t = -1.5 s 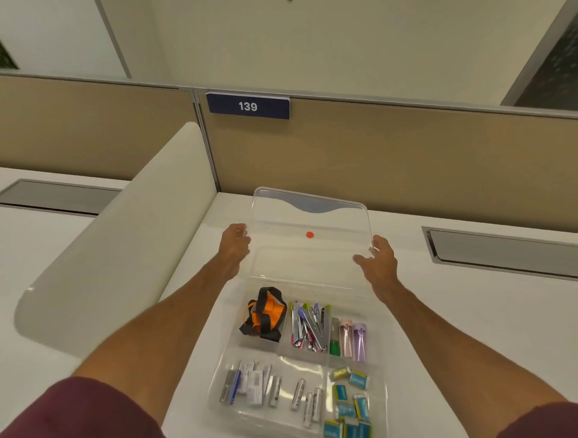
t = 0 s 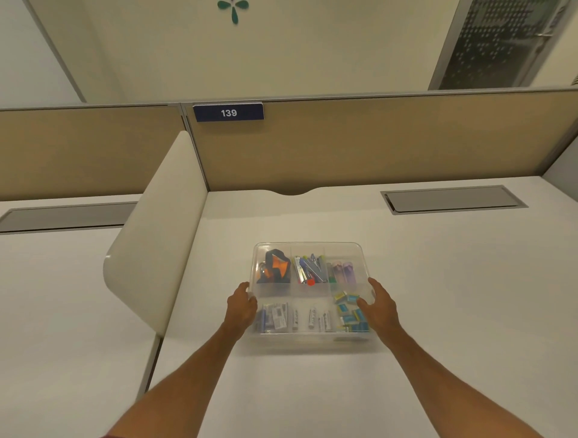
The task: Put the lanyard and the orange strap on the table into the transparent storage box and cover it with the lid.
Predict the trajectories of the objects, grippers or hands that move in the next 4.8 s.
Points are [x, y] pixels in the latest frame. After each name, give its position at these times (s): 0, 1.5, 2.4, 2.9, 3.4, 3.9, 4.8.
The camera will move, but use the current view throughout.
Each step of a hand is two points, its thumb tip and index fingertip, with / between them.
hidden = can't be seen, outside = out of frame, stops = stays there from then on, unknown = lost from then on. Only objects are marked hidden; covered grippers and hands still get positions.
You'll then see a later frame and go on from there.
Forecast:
left hand: [259, 293]/[253, 286] [267, 290]/[248, 270] [283, 290]/[270, 250] [283, 290]/[268, 248] [268, 328]/[272, 270] [262, 337]/[272, 272] [321, 268]/[303, 241]
right hand: [359, 300]/[370, 280] [365, 283]/[380, 282] [335, 285]/[345, 239] [337, 283]/[343, 238] [375, 322]/[357, 265] [378, 334]/[360, 275] [354, 260]/[372, 237]

